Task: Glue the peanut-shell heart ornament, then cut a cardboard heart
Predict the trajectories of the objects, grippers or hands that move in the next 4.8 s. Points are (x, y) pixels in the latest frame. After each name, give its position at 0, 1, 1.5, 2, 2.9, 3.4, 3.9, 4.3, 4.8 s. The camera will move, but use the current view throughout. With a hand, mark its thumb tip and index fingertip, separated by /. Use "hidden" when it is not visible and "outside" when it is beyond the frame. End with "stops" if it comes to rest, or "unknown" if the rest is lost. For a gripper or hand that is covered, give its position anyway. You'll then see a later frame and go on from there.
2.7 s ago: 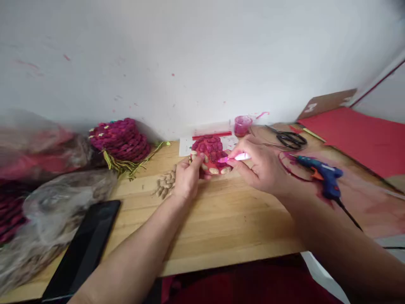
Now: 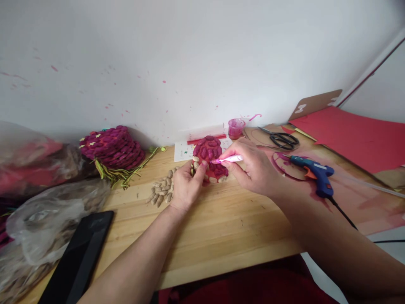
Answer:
magenta peanut-shell heart ornament: hidden (214, 157) (213, 156) (213, 155) (210, 153) (206, 149) (208, 153) stops
white and pink paintbrush: (227, 160) (240, 147) (239, 149) (242, 149) (236, 152) (237, 151) (232, 153) (228, 157) (228, 157)
right hand: (226, 161)/(225, 163) (237, 147)/(238, 148) (237, 148)/(238, 149) (239, 147)/(241, 149) (234, 152)/(235, 153) (235, 151)/(235, 152) (231, 155)/(231, 155) (227, 160)/(225, 160) (227, 160)/(225, 159)

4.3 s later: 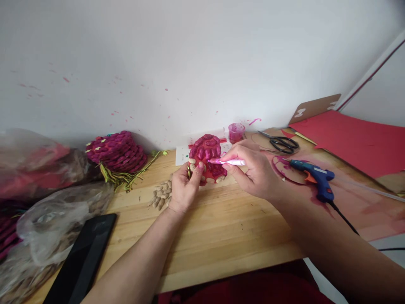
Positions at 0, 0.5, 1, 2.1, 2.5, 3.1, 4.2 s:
magenta peanut-shell heart ornament: (208, 157) (209, 158) (208, 158) (206, 157) (204, 157) (203, 160) (202, 165)
white and pink paintbrush: (227, 161) (227, 162) (226, 165) (232, 158) (229, 162) (225, 165) (217, 176)
left hand: (205, 165)/(202, 176) (206, 166)/(202, 176) (205, 165)/(201, 175) (200, 162)/(200, 166) (200, 162)/(200, 166) (200, 161)/(198, 168) (203, 165)/(197, 174)
right hand: (226, 165)/(224, 165) (226, 164)/(224, 164) (225, 166)/(224, 166) (230, 158)/(231, 158) (227, 163)/(227, 164) (224, 167)/(224, 169) (217, 179)/(216, 184)

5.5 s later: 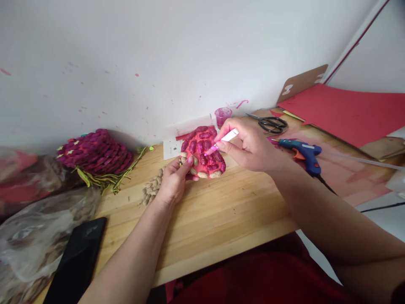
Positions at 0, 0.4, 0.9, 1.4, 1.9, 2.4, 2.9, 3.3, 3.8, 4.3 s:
magenta peanut-shell heart ornament: (202, 151) (203, 152) (201, 147) (199, 147) (196, 144) (196, 144) (196, 144) (196, 144) (193, 143) (183, 141)
left hand: (196, 158)/(195, 162) (197, 158)/(197, 163) (194, 157)/(195, 160) (194, 157)/(193, 159) (191, 155)/(191, 158) (190, 155)/(191, 158) (189, 154)/(191, 157) (190, 155)/(191, 158) (190, 153)/(191, 157) (187, 153)/(183, 154)

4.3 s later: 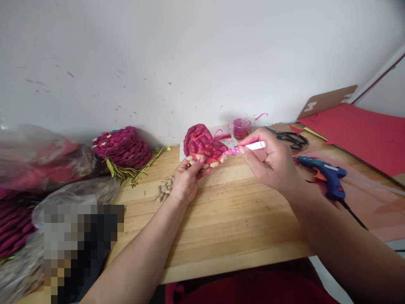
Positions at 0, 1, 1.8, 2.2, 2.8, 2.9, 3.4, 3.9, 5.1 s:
magenta peanut-shell heart ornament: (203, 146) (198, 145) (195, 143) (201, 140) (199, 143) (198, 143) (197, 142) (197, 142) (200, 148)
white and pink paintbrush: (245, 149) (249, 111) (247, 114) (268, 112) (245, 144) (243, 145) (241, 147) (241, 146) (250, 138)
right hand: (242, 148)/(243, 148) (244, 114)/(248, 114) (239, 120)/(249, 119) (267, 107)/(270, 110) (242, 146)/(243, 142) (242, 147)/(242, 143) (241, 147)/(238, 146) (242, 148)/(238, 147) (249, 139)/(248, 139)

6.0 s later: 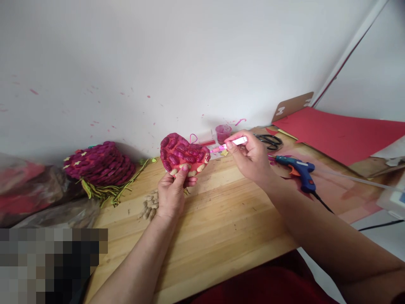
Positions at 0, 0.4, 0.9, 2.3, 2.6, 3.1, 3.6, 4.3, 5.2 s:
white and pink paintbrush: (229, 145) (230, 145) (232, 144) (220, 155) (216, 160) (217, 159) (225, 119) (232, 119) (218, 155)
right hand: (227, 144)/(227, 145) (229, 142)/(229, 142) (231, 141)/(231, 140) (220, 155)/(218, 157) (216, 161)/(213, 163) (217, 159)/(216, 159) (223, 124)/(227, 123) (230, 117)/(233, 118) (218, 156)/(215, 155)

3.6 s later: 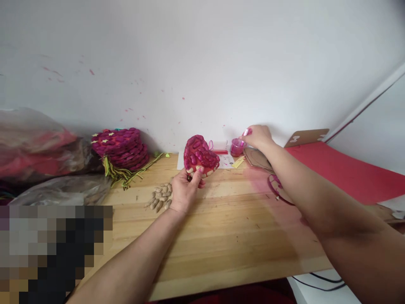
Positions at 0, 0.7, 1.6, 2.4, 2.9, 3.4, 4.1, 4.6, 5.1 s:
magenta peanut-shell heart ornament: (199, 156) (198, 154) (207, 156) (203, 154) (203, 156) (204, 156) (208, 157) (204, 156) (201, 156)
white and pink paintbrush: (244, 134) (251, 136) (238, 165) (237, 168) (242, 164) (241, 166) (236, 169) (233, 172) (231, 174)
left hand: (205, 167)/(201, 172) (202, 165)/(200, 170) (208, 173)/(205, 176) (208, 169)/(204, 175) (206, 168)/(203, 173) (207, 169)/(204, 174) (209, 172)/(206, 178) (208, 169)/(203, 176) (205, 166)/(201, 173)
right hand: (241, 138)/(245, 138) (250, 133)/(252, 135) (238, 167)/(236, 164) (237, 169)/(236, 167) (240, 167)/(239, 163) (241, 166)/(239, 164) (236, 169)/(234, 168) (234, 172)/(231, 171) (233, 173)/(229, 172)

